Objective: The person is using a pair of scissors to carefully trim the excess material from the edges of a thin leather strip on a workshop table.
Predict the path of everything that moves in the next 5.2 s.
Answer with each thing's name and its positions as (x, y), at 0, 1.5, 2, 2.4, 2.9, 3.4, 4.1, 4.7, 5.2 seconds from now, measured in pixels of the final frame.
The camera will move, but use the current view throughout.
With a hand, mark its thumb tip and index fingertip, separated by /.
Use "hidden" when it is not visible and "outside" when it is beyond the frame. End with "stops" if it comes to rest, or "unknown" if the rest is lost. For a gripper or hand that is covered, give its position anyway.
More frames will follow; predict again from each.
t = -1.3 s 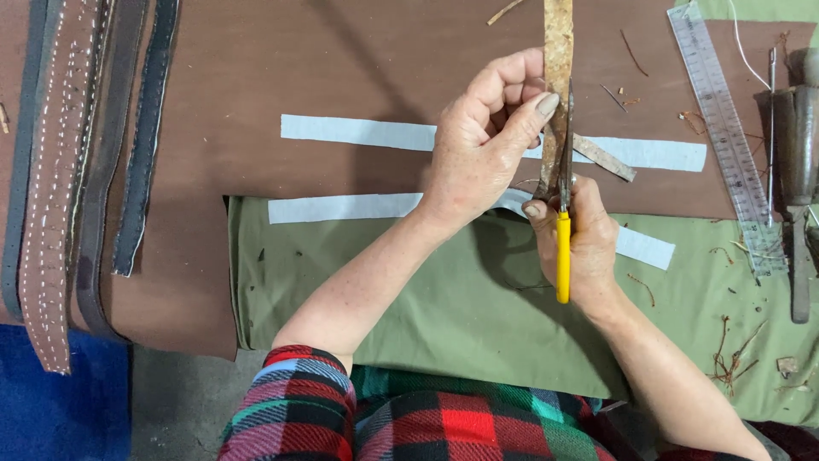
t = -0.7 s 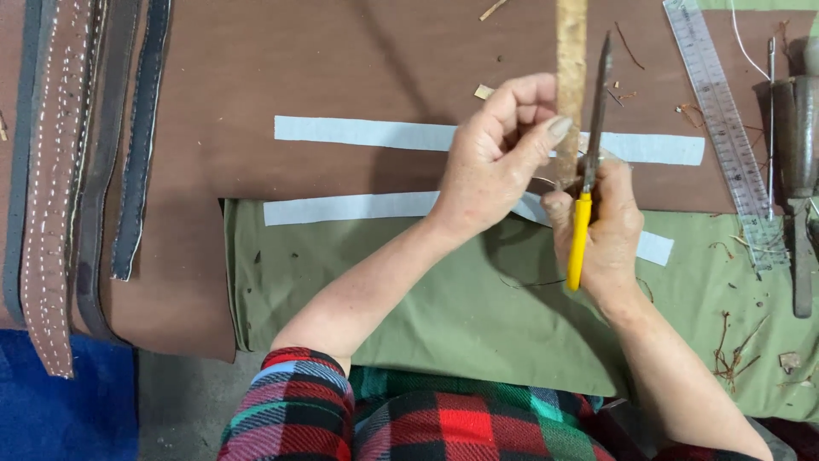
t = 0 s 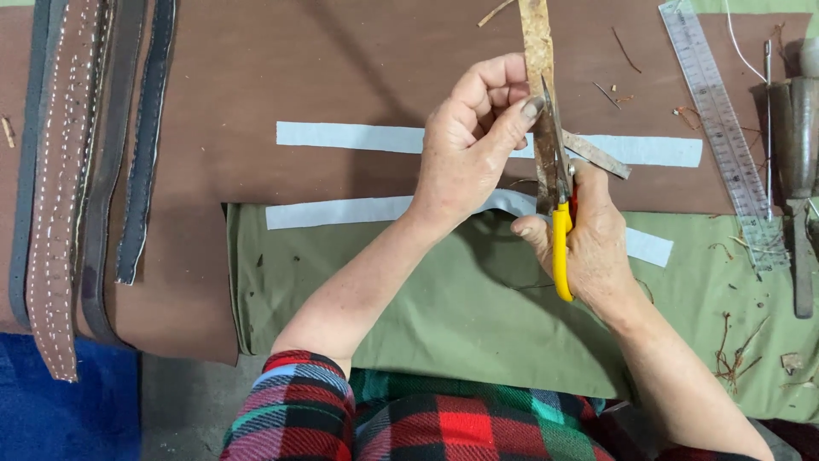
left hand: (534, 104)/(535, 70) (532, 110)/(540, 85) (526, 97)/(526, 102) (525, 99)/(526, 102) (526, 99)/(525, 102) (532, 103)/(528, 112) (526, 104)/(526, 107) (538, 109)/(533, 116) (535, 107)/(534, 113)
right hand: (519, 226)/(562, 173) (526, 201)/(558, 188) (523, 202)/(554, 184) (530, 199)/(551, 187) (512, 208)/(553, 182) (523, 198)/(549, 184) (511, 208)/(554, 182) (527, 198)/(556, 188) (534, 194)/(555, 187)

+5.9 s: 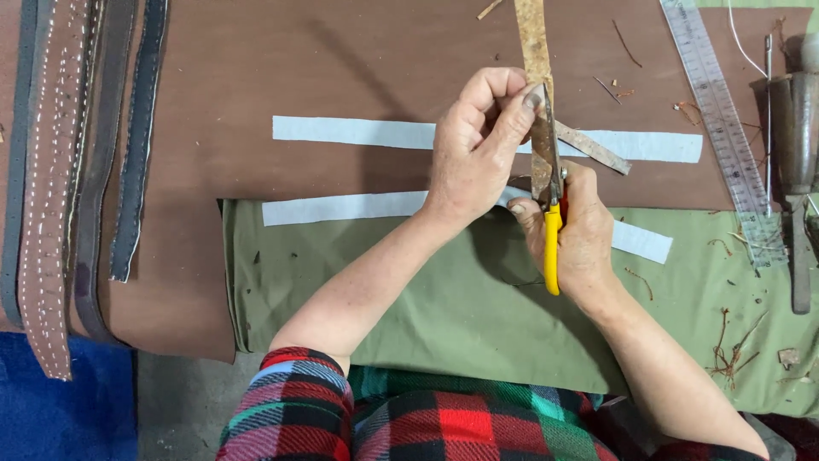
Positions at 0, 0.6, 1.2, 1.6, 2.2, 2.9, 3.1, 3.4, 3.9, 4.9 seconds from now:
left hand: (532, 96)/(529, 108) (532, 94)/(525, 114) (531, 96)/(532, 106) (536, 100)/(526, 119) (533, 94)/(526, 110) (535, 101)/(527, 124) (535, 100)/(524, 124) (540, 107)/(533, 122) (539, 108)/(539, 121) (535, 97)/(527, 115)
right hand: (516, 200)/(556, 182) (527, 193)/(549, 188) (513, 202)/(553, 177) (531, 195)/(548, 182) (510, 204)/(554, 184) (530, 193)/(548, 180) (533, 194)/(547, 187) (514, 205)/(554, 187) (529, 197)/(550, 180) (513, 205)/(557, 188)

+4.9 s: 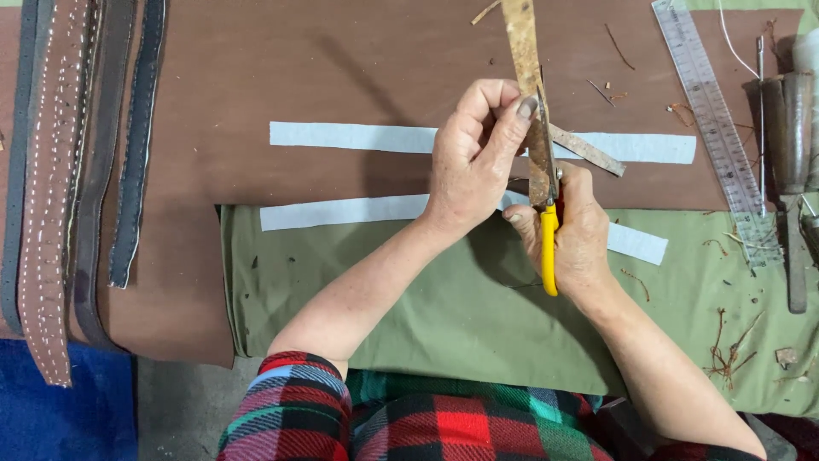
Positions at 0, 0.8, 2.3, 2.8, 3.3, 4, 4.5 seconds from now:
right hand: (508, 208)/(551, 191) (521, 197)/(543, 184) (523, 198)/(549, 178) (518, 201)/(554, 179) (514, 199)/(552, 185) (513, 200)/(552, 185) (518, 195)/(550, 188)

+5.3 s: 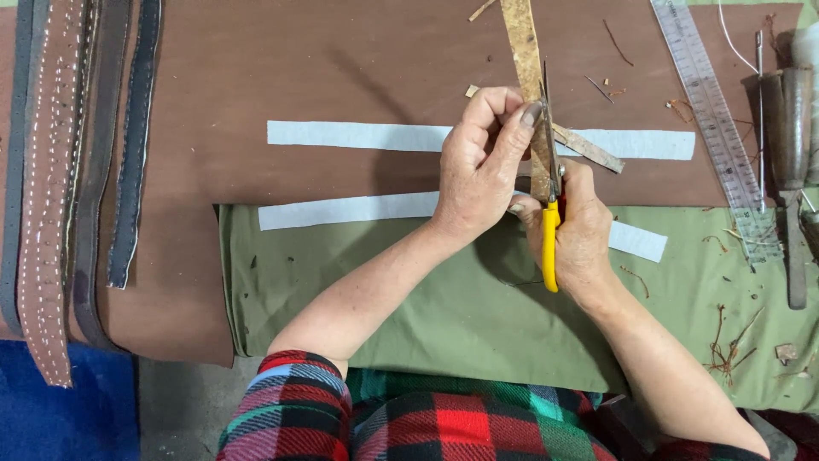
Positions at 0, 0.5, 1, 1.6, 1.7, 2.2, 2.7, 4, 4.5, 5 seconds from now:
scissors with yellow and red handles: (553, 187) (554, 187) (554, 186) (554, 187) (555, 186) (559, 188) (558, 185) (586, 169) (699, 117) (768, 104)
long mottled tan leather strip: (534, 97) (532, 98) (536, 100) (538, 100) (539, 100) (544, 103) (545, 102) (571, 113) (547, 118) (619, 161)
left hand: (528, 111)/(522, 126) (523, 108)/(525, 117) (532, 114)/(530, 120) (532, 114)/(534, 119) (534, 115)/(536, 120) (541, 121)/(539, 124) (541, 120)/(539, 126) (565, 146)/(559, 149) (544, 132)/(551, 123) (580, 193)/(589, 187)
right hand: (518, 195)/(555, 178) (518, 200)/(551, 180) (516, 200)/(553, 174) (517, 202)/(551, 178) (513, 202)/(550, 175) (522, 193)/(554, 180) (515, 204)/(552, 174) (550, 169)/(577, 164) (652, 113)/(667, 118) (753, 95)/(725, 99)

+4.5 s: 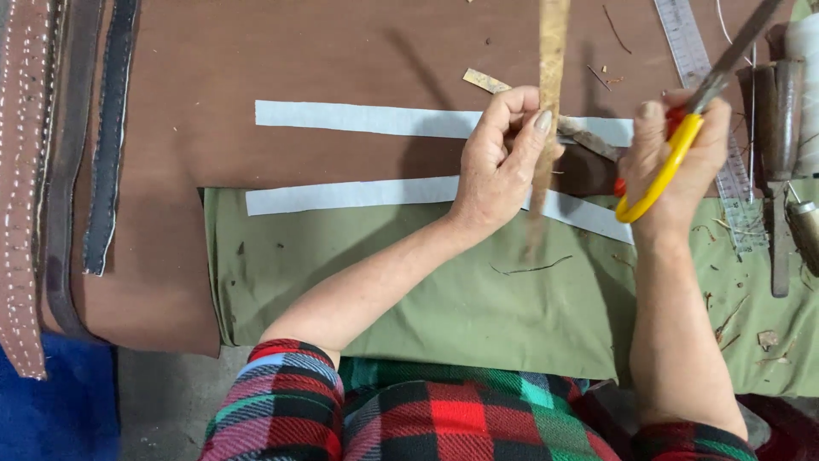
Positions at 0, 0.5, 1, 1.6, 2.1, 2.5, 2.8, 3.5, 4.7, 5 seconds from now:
scissors with yellow and red handles: (697, 105) (765, 93) (727, 96) (622, 132) (560, 160) (547, 164) (549, 167) (543, 172) (543, 174) (572, 174)
long mottled tan leather strip: (548, 102) (617, 148) (612, 150) (555, 105) (542, 71) (538, 72) (541, 74) (536, 81) (535, 83) (546, 82)
left hand: (545, 117)/(551, 108) (577, 180)/(586, 174) (577, 180)/(582, 175) (552, 115)/(555, 100) (533, 83)/(539, 72) (528, 87)/(537, 84) (530, 91)/(540, 85) (527, 93)/(536, 89) (530, 97)/(533, 97) (540, 98)/(539, 100)
right hand: (651, 100)/(665, 106) (752, 83)/(722, 88) (663, 111)/(672, 107) (581, 142)/(595, 124) (517, 202)/(546, 158) (501, 201)/(544, 152) (502, 199)/(544, 151) (492, 213)/(548, 151) (508, 189)/(542, 168) (540, 199)/(561, 156)

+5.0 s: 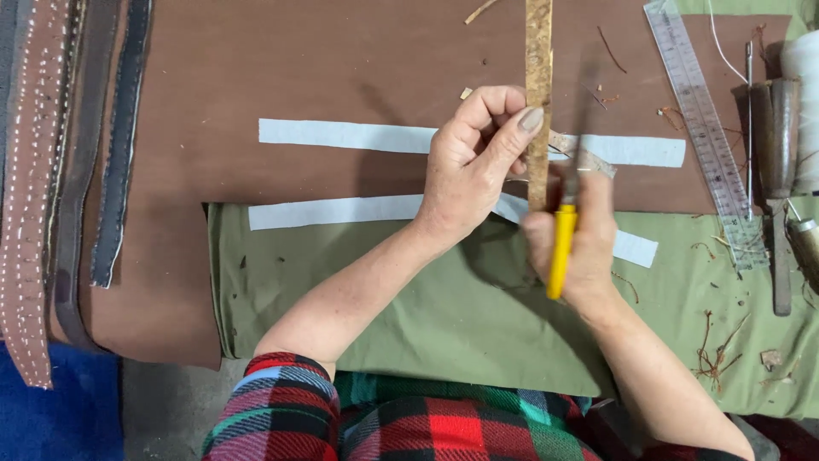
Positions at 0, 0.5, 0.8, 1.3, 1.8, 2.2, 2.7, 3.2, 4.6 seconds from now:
scissors with yellow and red handles: (569, 190) (715, 145) (657, 161) (640, 183) (605, 189) (553, 191) (554, 191) (555, 190) (550, 195)
long mottled tan leather strip: (539, 102) (499, 124) (570, 152) (574, 100) (550, 78) (518, 62) (528, 62) (527, 64) (538, 67)
left hand: (533, 118)/(532, 119) (500, 137)/(491, 117) (552, 159)/(564, 154) (543, 136)/(558, 116) (542, 119)/(545, 88) (511, 91)/(514, 59) (518, 101)/(522, 69) (520, 106)/(521, 79) (527, 119)/(531, 117)
right hand: (537, 214)/(558, 172) (685, 139)/(675, 132) (676, 188)/(605, 159) (564, 215)/(591, 169) (553, 210)/(579, 163) (507, 230)/(553, 168) (509, 228)/(554, 169) (513, 223)/(553, 175) (513, 213)/(552, 174)

